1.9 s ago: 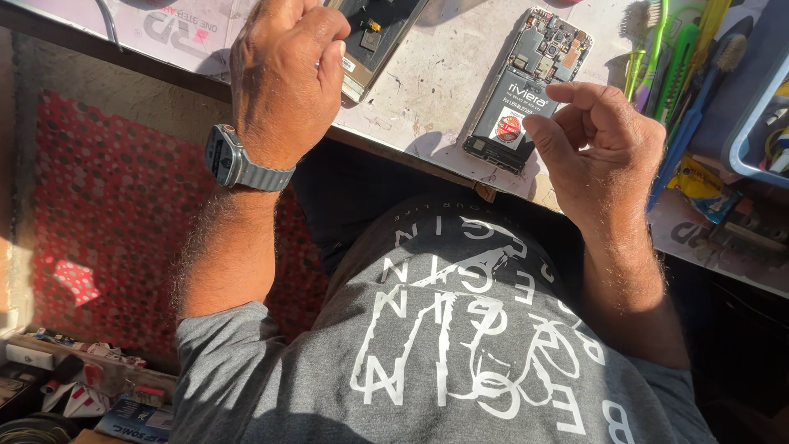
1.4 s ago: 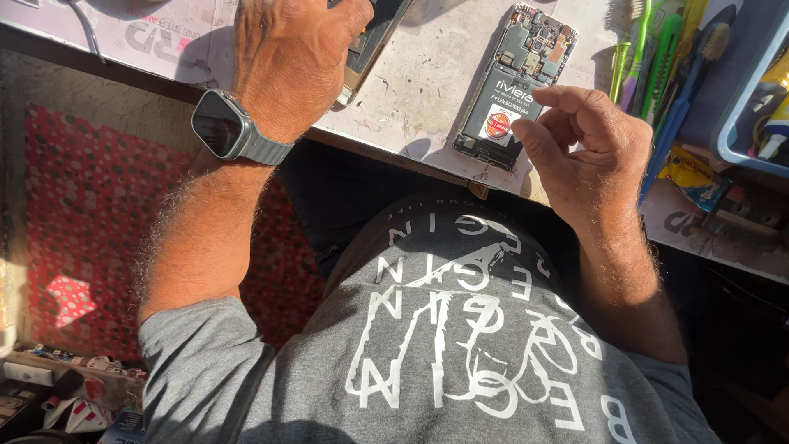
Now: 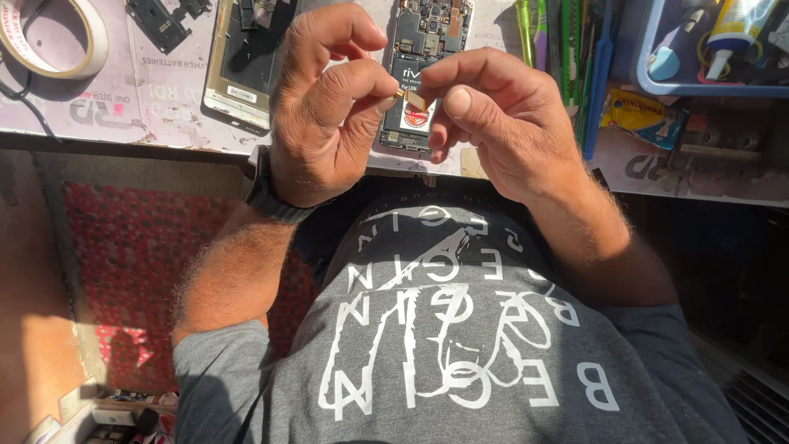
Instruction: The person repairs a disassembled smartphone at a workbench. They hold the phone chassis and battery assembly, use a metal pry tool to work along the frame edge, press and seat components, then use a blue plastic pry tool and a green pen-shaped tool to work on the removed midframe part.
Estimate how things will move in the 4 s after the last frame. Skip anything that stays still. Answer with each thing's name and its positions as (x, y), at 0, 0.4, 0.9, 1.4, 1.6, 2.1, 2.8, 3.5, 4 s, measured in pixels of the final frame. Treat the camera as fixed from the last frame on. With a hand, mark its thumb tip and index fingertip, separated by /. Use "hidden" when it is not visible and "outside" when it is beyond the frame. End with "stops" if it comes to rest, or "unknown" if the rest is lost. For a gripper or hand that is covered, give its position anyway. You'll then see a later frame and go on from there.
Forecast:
small gold flex-cable sensor module: (414, 99) (437, 102) (442, 92) (432, 88) (418, 76) (422, 84) (429, 94) (435, 77) (421, 53)
left hand: (398, 90)/(389, 82) (428, 91)/(430, 83) (418, 101)/(415, 76) (426, 90)/(424, 65) (411, 75)/(415, 62) (415, 62)/(419, 43) (422, 81)/(431, 44) (427, 76)/(434, 63) (410, 49)/(418, 48)
right hand: (456, 103)/(432, 80) (456, 103)/(450, 82) (455, 105)/(461, 48) (443, 106)/(462, 58) (474, 87)/(497, 53) (470, 80)/(489, 61) (446, 95)/(456, 58) (451, 76)/(466, 44) (436, 115)/(447, 91)

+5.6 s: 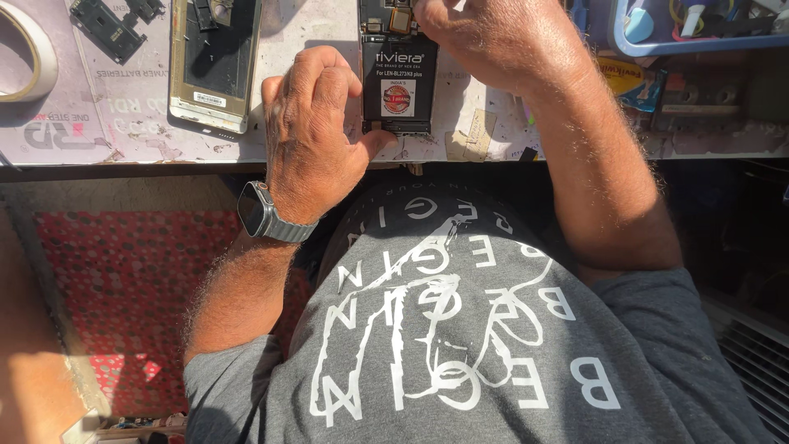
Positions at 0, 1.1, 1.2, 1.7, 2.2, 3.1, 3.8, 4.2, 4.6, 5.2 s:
opened smartphone chassis with black battery: (398, 53) (417, 89) (420, 91) (418, 85) (408, 78) stops
small gold flex-cable sensor module: (399, 21) (410, 59) (412, 61) (410, 55) (410, 55) (419, 51) (423, 50) stops
left hand: (390, 140)/(359, 86) (407, 75)/(408, 48) (410, 78)/(408, 51) (412, 71)/(406, 28) (387, 61)/(392, 28) (405, 59)/(397, 54) (404, 60)/(398, 60) (406, 46)/(406, 44) (406, 42)/(411, 39) (410, 41)/(414, 33)
right hand: outside/(434, 0) (443, 76)/outside (438, 79)/outside (440, 68)/(447, 28) (421, 59)/outside (432, 99)/(445, 66) (430, 101)/(443, 72) (434, 98)/(447, 82) (427, 109)/(435, 84) (426, 115)/(438, 83)

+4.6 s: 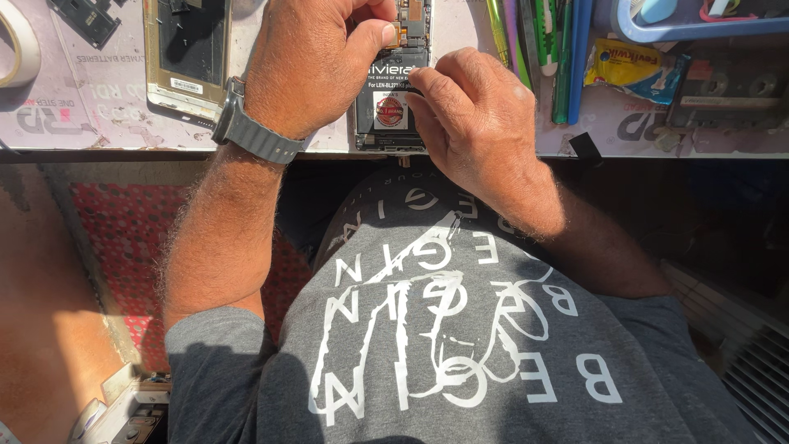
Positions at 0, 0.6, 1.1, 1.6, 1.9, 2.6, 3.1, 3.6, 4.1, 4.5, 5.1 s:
opened smartphone chassis with black battery: (392, 68) (392, 68) (392, 68) (392, 68) (392, 68) (411, 74) (400, 61) stops
left hand: (388, 24)/(393, 21) (391, 22)/(396, 14) (395, 27)/(398, 22) (405, 22)/(398, 21) (399, 26)/(399, 21) (408, 34)/(408, 33) (396, 21)/(394, 22) (385, 17)/(390, 20) (389, 17)/(394, 17) (395, 17)/(395, 18) (396, 14)/(396, 14)
right hand: (411, 98)/(415, 71) (411, 104)/(419, 70) (411, 102)/(419, 67) (408, 103)/(417, 57) (410, 105)/(420, 57) (400, 151)/(421, 60) (403, 152)/(413, 53) (396, 149)/(414, 52) (400, 150)/(412, 55) (398, 152)/(414, 57) (393, 151)/(415, 51)

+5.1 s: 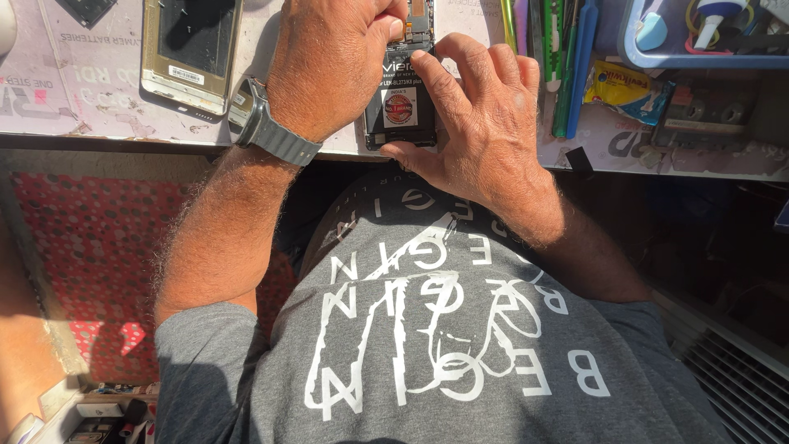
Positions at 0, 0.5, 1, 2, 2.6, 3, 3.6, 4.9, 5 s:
opened smartphone chassis with black battery: (398, 64) (398, 64) (399, 64) (403, 62) (401, 57) (401, 57) (401, 57) (389, 50) (389, 52)
left hand: (400, 21)/(400, 22) (395, 24)/(397, 21) (396, 23)/(398, 20) (393, 19)/(395, 19) (396, 19)/(398, 19) (395, 15)/(395, 17) (371, 63)/(361, 38) (394, 153)/(381, 92) (394, 153)/(381, 92)
right hand: (389, 155)/(418, 59) (389, 154)/(422, 49) (386, 152)/(413, 42) (386, 152)/(409, 33) (398, 141)/(422, 54) outside/(498, 434) outside/(466, 443) (453, 61)/(418, 28) (450, 61)/(418, 31)

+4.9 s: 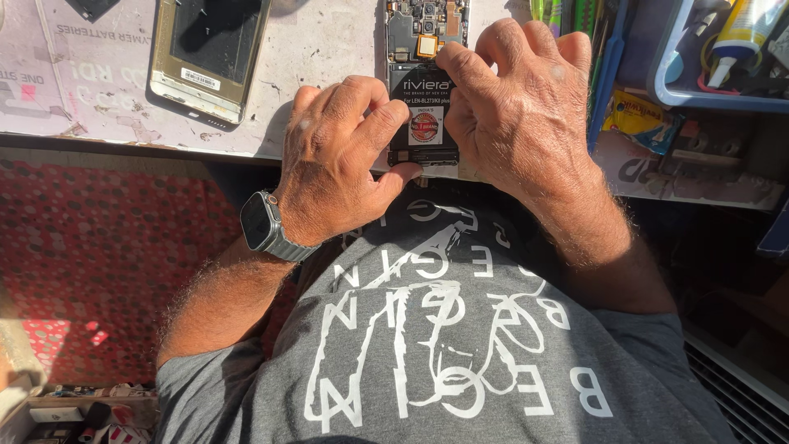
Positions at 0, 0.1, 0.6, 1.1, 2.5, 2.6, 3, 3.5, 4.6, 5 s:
opened smartphone chassis with black battery: (424, 79) (424, 81) (428, 82) (426, 83) (432, 90) stops
left hand: (411, 174)/(406, 116) (411, 174)/(407, 116) (407, 174)/(405, 118) (409, 174)/(404, 119) (412, 105)/(412, 50) (413, 107)/(413, 54) (409, 105)/(413, 55) (412, 109)/(412, 60) stops
right hand: (479, 89)/(449, 56) (476, 89)/(449, 59) (475, 88)/(449, 65) (478, 89)/(452, 69) (463, 90)/(462, 64) (462, 91)/(461, 65) (462, 93)/(444, 69) (462, 105)/(440, 73) (470, 89)/(450, 57) (467, 87)/(447, 55)

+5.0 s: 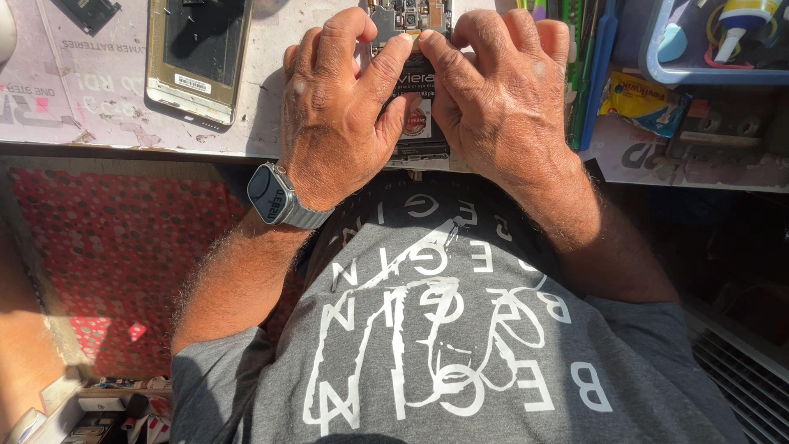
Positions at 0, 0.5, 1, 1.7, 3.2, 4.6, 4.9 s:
opened smartphone chassis with black battery: (413, 74) (411, 78) (413, 75) (413, 75) (399, 69) (382, 52) (382, 52)
small gold flex-cable sensor module: (414, 38) (411, 44) (415, 40) (402, 21) stops
left hand: (398, 102)/(401, 47) (401, 101)/(397, 48) (401, 103)/(402, 45) (403, 97)/(378, 25) (380, 150)/(365, 114) (230, 86)/(122, 21) (225, 82)/(120, 21)
right hand: (454, 73)/(428, 40) (456, 87)/(442, 47) (449, 79)/(428, 41) (462, 83)/(457, 23) (450, 150)/(444, 103) (412, 143)/(437, 96) (409, 141)/(426, 96)

